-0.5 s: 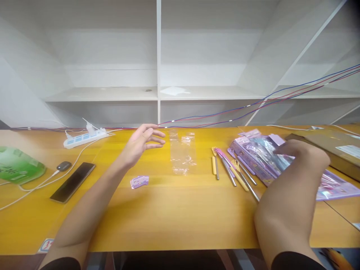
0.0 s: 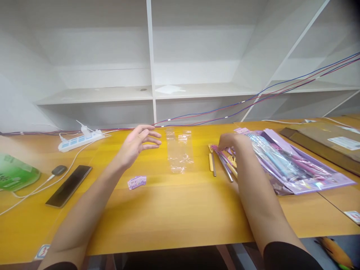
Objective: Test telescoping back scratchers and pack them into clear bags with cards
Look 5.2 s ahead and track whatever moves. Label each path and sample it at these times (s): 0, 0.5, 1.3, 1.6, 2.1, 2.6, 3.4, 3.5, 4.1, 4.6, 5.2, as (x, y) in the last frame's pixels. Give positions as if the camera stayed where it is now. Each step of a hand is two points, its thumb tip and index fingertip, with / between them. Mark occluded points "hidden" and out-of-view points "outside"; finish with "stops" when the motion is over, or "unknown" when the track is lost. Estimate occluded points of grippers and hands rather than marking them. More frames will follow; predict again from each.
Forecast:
pink telescoping back scratcher: (223, 159) (224, 158) (225, 148) (214, 148) (177, 147) (213, 125) (221, 125) (220, 127) (220, 131) (220, 135) (214, 135)
left hand: (150, 128)/(154, 130) (151, 130)/(156, 131) (158, 135)/(161, 136) (161, 138)/(163, 140) (177, 155)/(177, 158) (173, 148)/(171, 157) (173, 148)/(177, 145) (172, 148)/(177, 146) (170, 147)/(176, 145) (169, 148)/(177, 146) (163, 147)/(173, 143)
right hand: (213, 144)/(216, 143) (216, 149)/(219, 147) (215, 139)/(217, 136) unknown

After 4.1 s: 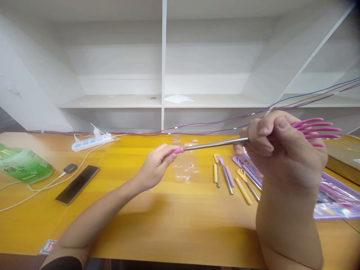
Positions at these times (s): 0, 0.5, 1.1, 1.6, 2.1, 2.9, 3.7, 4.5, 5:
pink telescoping back scratcher: (228, 143) (228, 146) (223, 145) (218, 147) (214, 149) (185, 135) (185, 137) (175, 137) (179, 139)
left hand: (178, 154)/(183, 152) (176, 155)/(184, 154) (170, 154)/(180, 150) (165, 153)/(174, 149) (160, 150)/(170, 149) (145, 140)/(155, 136) (148, 142)/(155, 139) (139, 139)/(145, 137) (141, 140)/(146, 138)
right hand: (276, 121)/(264, 134) (286, 125)/(275, 142) (287, 124)/(272, 144) (288, 128)/(272, 154) (276, 133)/(266, 157) (228, 129)/(219, 129) unknown

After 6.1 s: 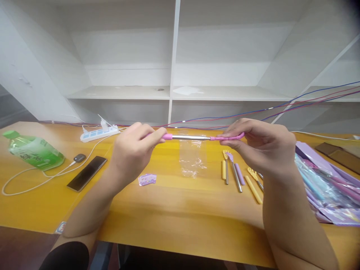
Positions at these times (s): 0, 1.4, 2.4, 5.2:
pink telescoping back scratcher: (192, 138) (190, 146) (181, 140) (204, 105)
left hand: (160, 135)/(167, 134) (169, 145)/(163, 143) (170, 138)/(166, 141) (88, 106)/(79, 121)
right hand: (220, 143)/(227, 141) (216, 150)/(214, 146) (198, 141)/(199, 142) (307, 107)/(314, 99)

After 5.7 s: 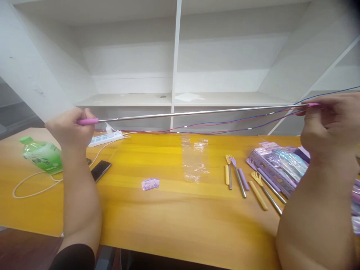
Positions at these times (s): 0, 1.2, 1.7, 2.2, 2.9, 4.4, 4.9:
pink telescoping back scratcher: (200, 112) (204, 111) (211, 109) (200, 114) (193, 125) (191, 142) (187, 142)
left hand: (88, 113)/(77, 128) (90, 112)/(80, 128) (84, 117)/(73, 130) (104, 118)/(93, 134) (134, 128)/(125, 141) (159, 144)/(154, 154) (160, 143)/(155, 154)
right hand: (303, 110)/(302, 109) (312, 111)/(310, 107) unknown

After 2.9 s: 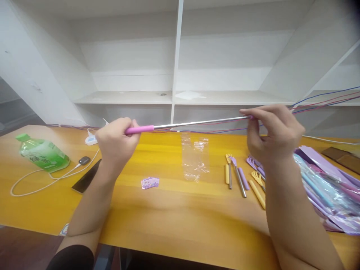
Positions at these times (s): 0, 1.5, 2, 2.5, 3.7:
pink telescoping back scratcher: (194, 123) (192, 140) (188, 141) (187, 142) (187, 130)
left hand: (134, 125)/(124, 139) (159, 142)/(154, 153) (160, 142)/(155, 153) (166, 141)/(157, 152) (153, 134)/(132, 138)
right hand: (251, 119)/(239, 112) (224, 141)/(209, 133) (219, 142)/(205, 137) (214, 143)/(202, 137) (242, 127)/(228, 129)

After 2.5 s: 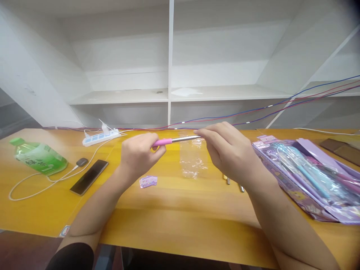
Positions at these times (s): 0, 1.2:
pink telescoping back scratcher: (181, 140) (181, 128)
left hand: (160, 140)/(152, 152) (147, 133)/(126, 139)
right hand: (208, 139)/(195, 134) (236, 122)/(222, 125)

